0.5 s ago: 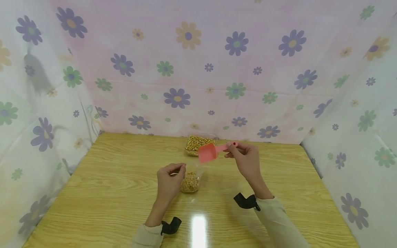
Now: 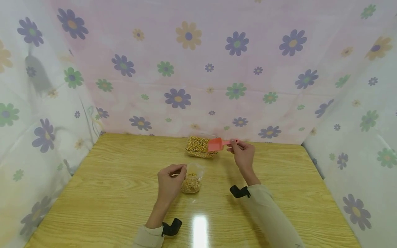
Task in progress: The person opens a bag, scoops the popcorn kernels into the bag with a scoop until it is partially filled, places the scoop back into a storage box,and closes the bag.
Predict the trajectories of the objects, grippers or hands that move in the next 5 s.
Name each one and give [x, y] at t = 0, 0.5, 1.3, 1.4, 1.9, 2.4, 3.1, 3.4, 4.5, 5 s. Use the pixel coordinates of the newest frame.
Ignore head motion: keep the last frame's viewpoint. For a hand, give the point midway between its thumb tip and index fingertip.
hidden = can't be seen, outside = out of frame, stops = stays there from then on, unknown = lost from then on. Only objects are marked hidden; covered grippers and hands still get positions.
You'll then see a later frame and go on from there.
pink plastic scoop: [220, 144] [213, 145] stops
clear zip bag of popcorn kernels: [192, 180] [192, 181] [192, 181] [193, 181] [192, 182] [197, 170] [198, 170] stops
left hand: [183, 167] [183, 167] [182, 167] [183, 167] [184, 175] [184, 163] [185, 160] [187, 163] [194, 166] [195, 167]
right hand: [227, 140] [217, 142] [225, 143] [228, 144] [200, 174] [206, 162] [207, 160] [205, 163] [200, 165] [199, 166]

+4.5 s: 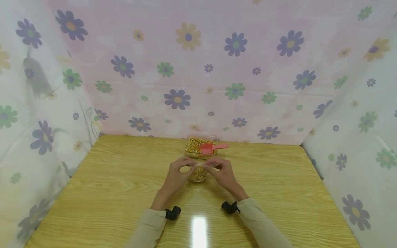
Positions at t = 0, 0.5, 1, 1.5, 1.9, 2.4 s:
right hand: [200, 166] [199, 167] [200, 168] [203, 168] [207, 169] [208, 170]

